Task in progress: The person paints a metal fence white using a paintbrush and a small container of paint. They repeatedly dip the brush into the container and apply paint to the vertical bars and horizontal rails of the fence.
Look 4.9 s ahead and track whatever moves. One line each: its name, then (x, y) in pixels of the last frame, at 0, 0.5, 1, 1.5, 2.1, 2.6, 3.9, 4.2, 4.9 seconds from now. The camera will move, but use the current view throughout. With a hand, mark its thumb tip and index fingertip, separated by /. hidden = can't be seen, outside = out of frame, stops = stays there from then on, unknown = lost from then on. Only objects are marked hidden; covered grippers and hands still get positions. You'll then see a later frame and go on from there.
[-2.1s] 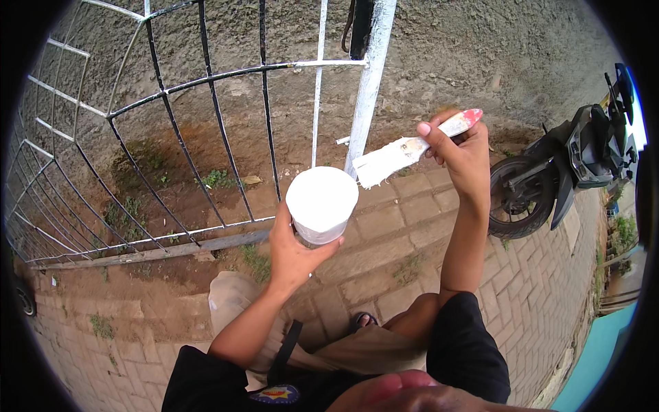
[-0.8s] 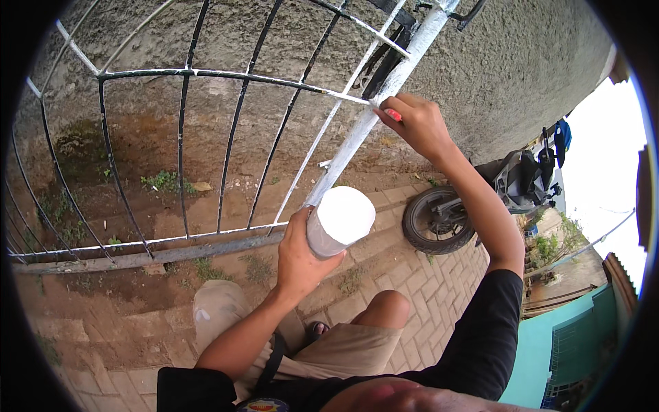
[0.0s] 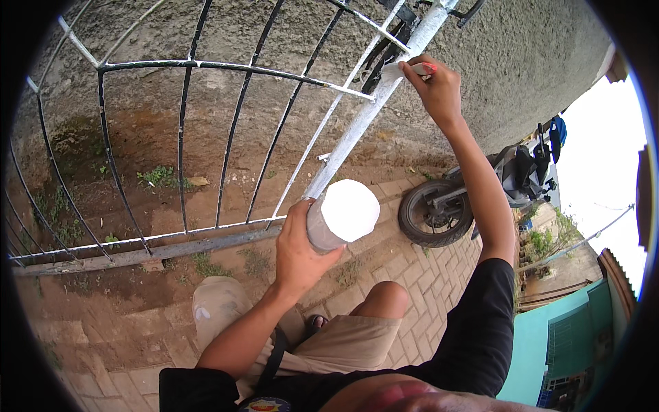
white plastic paint cup: (343, 215) (338, 214) (329, 213) (317, 209) (316, 208) (306, 207) (281, 211) (282, 210) (293, 225)
paintbrush with red-tipped handle: (406, 70) (396, 88) (426, 71) (388, 111) (440, 67) (428, 78) (380, 95) (362, 98) (390, 110)
left hand: (341, 243)/(311, 199) (337, 243)/(308, 199) (333, 241)/(302, 198) (333, 240)/(302, 197) (338, 241)/(307, 199) (333, 243)/(298, 203) (304, 241)/(273, 208) (306, 239)/(269, 203) (321, 260)/(289, 224)
right hand: (402, 69)/(410, 72) (391, 87)/(399, 87) (426, 68)/(430, 68) (386, 112)/(393, 110) (440, 61)/(440, 65) (428, 75)/(426, 76) (386, 94)/(377, 97) (372, 94)/(361, 101) (426, 112)/(413, 117)

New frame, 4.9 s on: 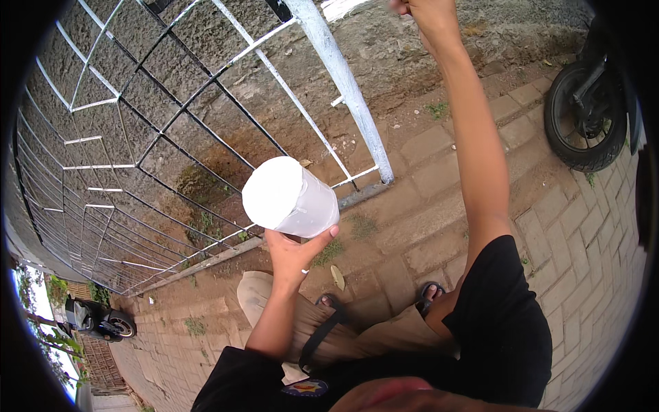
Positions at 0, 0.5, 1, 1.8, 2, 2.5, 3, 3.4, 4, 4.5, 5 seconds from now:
white plastic paint cup: (289, 198) (302, 202) (320, 209) (324, 216) (326, 211) (315, 204) (282, 203) (275, 193) (278, 189) (279, 192) (281, 195)
paintbrush with red-tipped handle: (348, 5) (286, 80) (270, 175) (278, 191) (279, 184) (264, 161) (253, 130) (270, 130) (270, 106) (294, 86) outside
left hand: (335, 229)/(298, 195) (333, 235)/(293, 198) (331, 247)/(295, 205) (332, 251)/(299, 208) (333, 249)/(298, 205) (333, 244)/(301, 203) (316, 231)/(276, 198) (316, 217)/(268, 186) (320, 211)/(273, 184) (321, 217)/(276, 189) (324, 221)/(282, 193)
right hand: outside outside/(281, 9) (256, 142)/(266, 126) (277, 215)/(269, 194) (279, 210)/(272, 190) (266, 167)/(259, 151) (235, 118)/(257, 108) (273, 131)/(278, 106) (268, 95)/(277, 78) (286, 65)/(296, 59) outside

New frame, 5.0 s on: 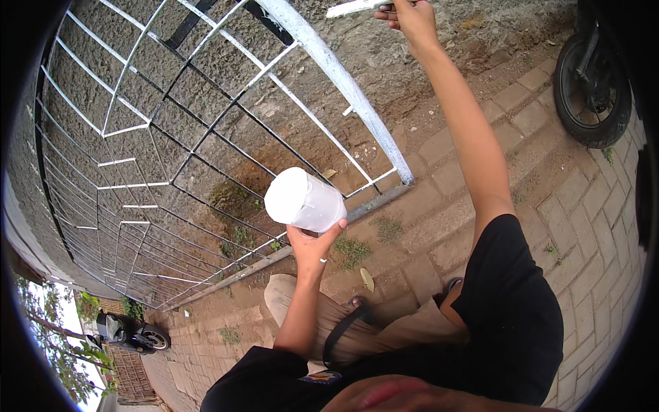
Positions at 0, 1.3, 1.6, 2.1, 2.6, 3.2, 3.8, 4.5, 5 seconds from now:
paintbrush with red-tipped handle: (364, 5) (372, 61) (370, 64) (391, 83) (385, 77) (384, 84) (384, 72) (386, 87) (381, 74)
left hand: (344, 220)/(305, 198) (353, 221)/(321, 199) (351, 220)/(321, 198) (354, 219)/(323, 197) (354, 218)/(324, 196) (347, 220)/(311, 197) (347, 219)/(310, 193) (345, 220)/(305, 194) (350, 220)/(312, 193)
right hand: outside/(384, 1) (375, 50)/(380, 55) (373, 51)/(374, 58) (389, 72)/(395, 80) (390, 68)/(390, 75) (391, 76)/(391, 80) (391, 69)/(389, 72) (388, 86)/(396, 88) (396, 67)/(393, 76)

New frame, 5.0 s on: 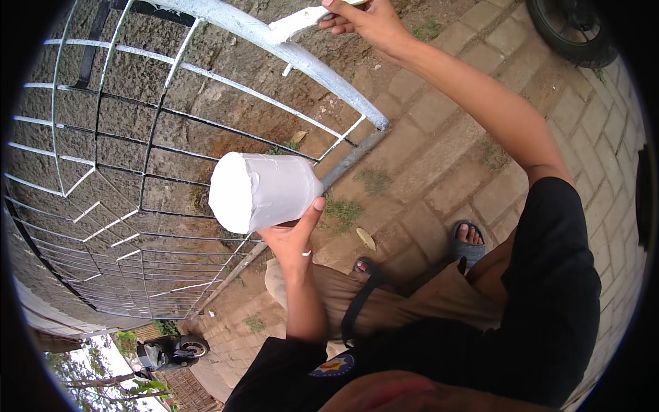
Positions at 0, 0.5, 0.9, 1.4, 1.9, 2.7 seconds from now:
white plastic paint cup: (264, 192) (265, 188) (265, 186) (266, 187) (277, 181) (277, 181)
paintbrush with red-tipped handle: (315, 15) (329, 29) (373, 66) (294, 16) (305, 16) outside
right hand: (332, 3)/(331, 14) (324, 24)/(330, 26) (372, 59)/(377, 62) outside/(313, 6) (301, 14)/(310, 10) outside

